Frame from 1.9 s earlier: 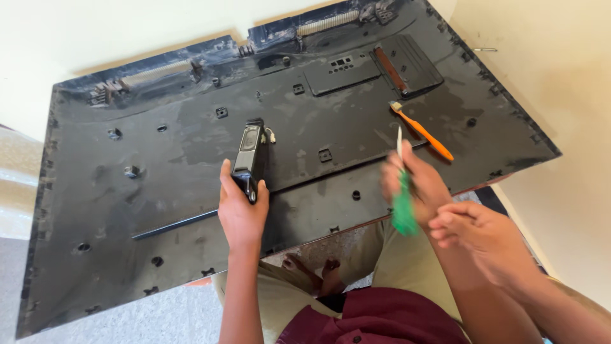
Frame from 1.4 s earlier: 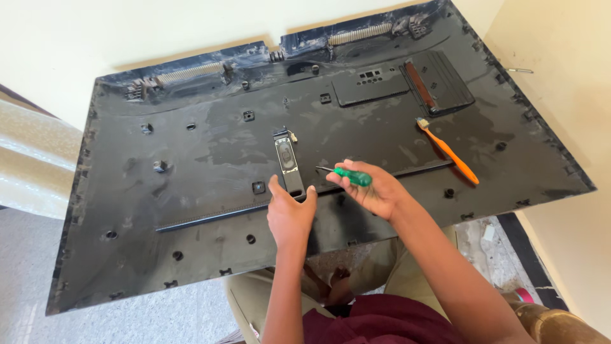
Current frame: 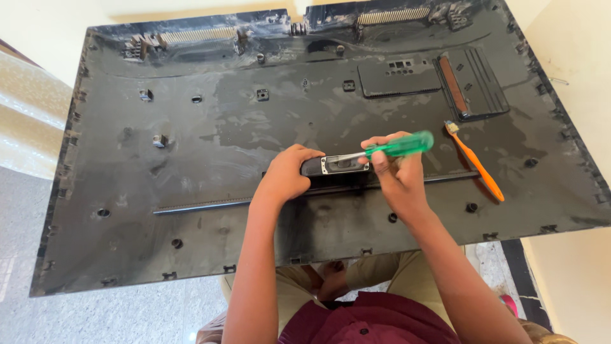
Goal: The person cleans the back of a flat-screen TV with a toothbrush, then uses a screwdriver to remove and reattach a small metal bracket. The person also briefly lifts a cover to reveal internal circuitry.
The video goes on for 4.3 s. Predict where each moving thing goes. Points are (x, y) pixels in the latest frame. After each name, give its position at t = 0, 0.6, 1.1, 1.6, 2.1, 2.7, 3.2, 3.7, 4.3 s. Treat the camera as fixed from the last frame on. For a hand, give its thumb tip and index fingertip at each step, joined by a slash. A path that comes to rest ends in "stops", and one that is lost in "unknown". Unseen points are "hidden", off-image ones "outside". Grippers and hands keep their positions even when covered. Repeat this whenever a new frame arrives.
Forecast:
green-handled screwdriver: (382, 149) (391, 109) (351, 106) (354, 109) (323, 108) (326, 114) (317, 97) (333, 86) (332, 92)
left hand: (301, 178)/(322, 155) (322, 180)/(316, 157) (323, 182)/(308, 161) (324, 182)/(309, 163) (312, 152)/(300, 111) (334, 82)/(335, 64) (333, 83)/(328, 67) (335, 85)/(331, 68) (346, 76)/(323, 78)
right hand: (378, 150)/(386, 140) (376, 115)/(380, 107) (328, 142)/(357, 89) (331, 143)/(361, 90) (324, 142)/(314, 128) (322, 144)/(318, 139) (327, 146)/(317, 140) (327, 146)/(321, 140) (323, 149)/(322, 142)

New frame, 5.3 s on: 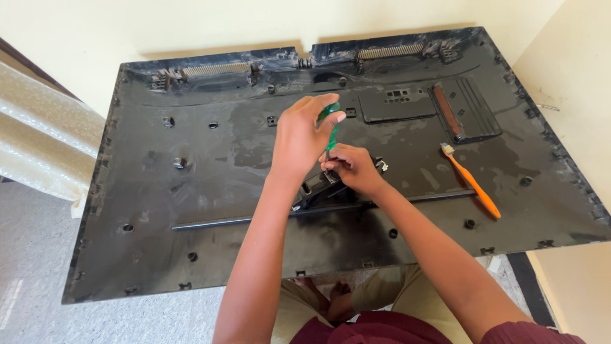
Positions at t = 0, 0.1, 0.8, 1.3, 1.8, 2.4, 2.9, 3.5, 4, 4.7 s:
green-handled screwdriver: (331, 136) (328, 138) (327, 133) (326, 139) (332, 139) (322, 151) (331, 135) (337, 118) (330, 129) (320, 144)
left hand: (340, 115)/(333, 96) (339, 112)/(324, 99) (331, 118)/(335, 99) (333, 105)/(311, 109) (338, 124)/(346, 105) (321, 94)/(312, 99) (341, 121)/(322, 112) (339, 124)/(347, 87) (316, 108)/(305, 96) (307, 104)/(300, 99)

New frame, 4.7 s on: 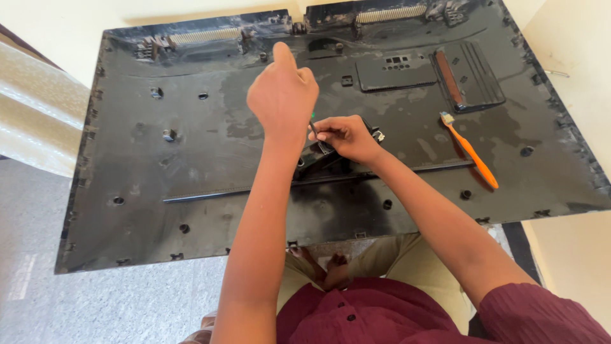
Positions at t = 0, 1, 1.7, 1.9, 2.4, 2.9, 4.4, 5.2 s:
green-handled screwdriver: (312, 115) (311, 88) (321, 110) (315, 103) (317, 110) (343, 146) (309, 200) (304, 191)
left hand: (298, 69)/(290, 64) (329, 75)/(302, 80) (340, 94)/(308, 81) (333, 93)/(319, 72) (307, 78)/(297, 106) (325, 143)/(319, 144) (307, 191)/(307, 182) (315, 165)/(306, 139)
right hand: (320, 138)/(315, 130) (316, 144)/(315, 134) (317, 141)/(314, 124) (324, 135)/(317, 119) (320, 137)/(318, 128) (340, 137)/(337, 135) (351, 157)/(355, 155) (342, 158)/(347, 156)

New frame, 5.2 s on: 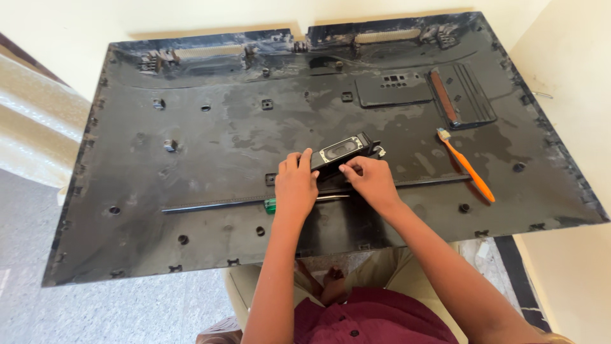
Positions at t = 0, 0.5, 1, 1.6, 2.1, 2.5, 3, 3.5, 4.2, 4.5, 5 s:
green-handled screwdriver: (305, 201) (305, 201) (305, 201) (305, 201) (305, 201) (305, 201) (305, 214) (412, 197) (390, 117) (383, 116) (370, 118)
black speaker module with metal frame: (334, 157) (322, 153) (321, 152) (322, 152) (328, 152) (328, 151) (327, 154) (337, 149) (325, 158) stops
left hand: (316, 174)/(308, 150) (305, 160)/(300, 139) (305, 157)/(301, 138) (306, 159)/(301, 139) (305, 166)/(300, 140) (311, 170)/(300, 146) (316, 171)/(302, 147) (328, 176)/(319, 152) (311, 179)/(308, 147) (313, 178)/(305, 140) (359, 91)/(375, 66)
right hand: (343, 167)/(347, 166) (340, 161)/(343, 155) (332, 150)/(337, 149) (334, 151)/(341, 148) (396, 159)/(402, 159) (344, 185)/(345, 180) (320, 220)/(311, 203) (415, 208)/(413, 189) (387, 112)/(389, 112) (376, 111)/(382, 110) (346, 124)/(348, 97)

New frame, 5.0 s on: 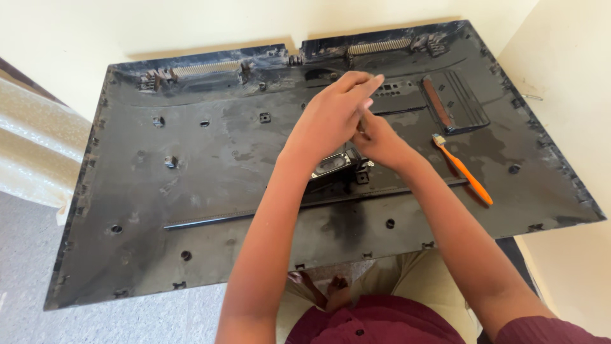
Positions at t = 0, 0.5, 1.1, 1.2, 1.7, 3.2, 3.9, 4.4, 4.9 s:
green-handled screwdriver: (371, 131) (357, 135) (350, 130) (349, 129) (343, 124) (358, 122) (355, 127) (356, 116) (356, 132)
black speaker module with metal frame: (327, 169) (328, 171) (308, 175) (311, 175) (325, 169) stops
left hand: (359, 107)/(374, 82) (360, 123)/(381, 102) (376, 99)/(367, 85) (368, 96)/(358, 96) (355, 88)/(357, 86) (383, 104)/(374, 89) (368, 109)/(381, 95) (375, 106)/(348, 103) (365, 120)/(374, 114)
right hand: (347, 137)/(347, 110) (348, 175)/(337, 153) (349, 168)/(336, 154) (343, 172)/(339, 153) (345, 175)/(343, 154) stops

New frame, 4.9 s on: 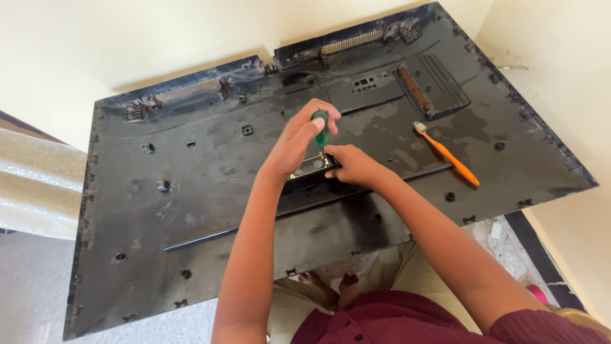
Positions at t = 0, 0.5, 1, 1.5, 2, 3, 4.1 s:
green-handled screwdriver: (321, 137) (315, 126) (316, 126) (309, 127) (316, 128) (323, 120) (315, 128)
left hand: (323, 124)/(333, 117) (328, 98)/(298, 109) (312, 166)/(293, 143) (320, 172)/(307, 151) (323, 165)/(317, 142) (323, 168)/(316, 149) (315, 157)/(313, 153)
right hand: (327, 177)/(326, 159) (324, 174)/(317, 142) (312, 120)/(309, 102) (297, 124)/(302, 112) (326, 124)/(309, 124) (312, 106)/(326, 98) (322, 126)/(306, 121)

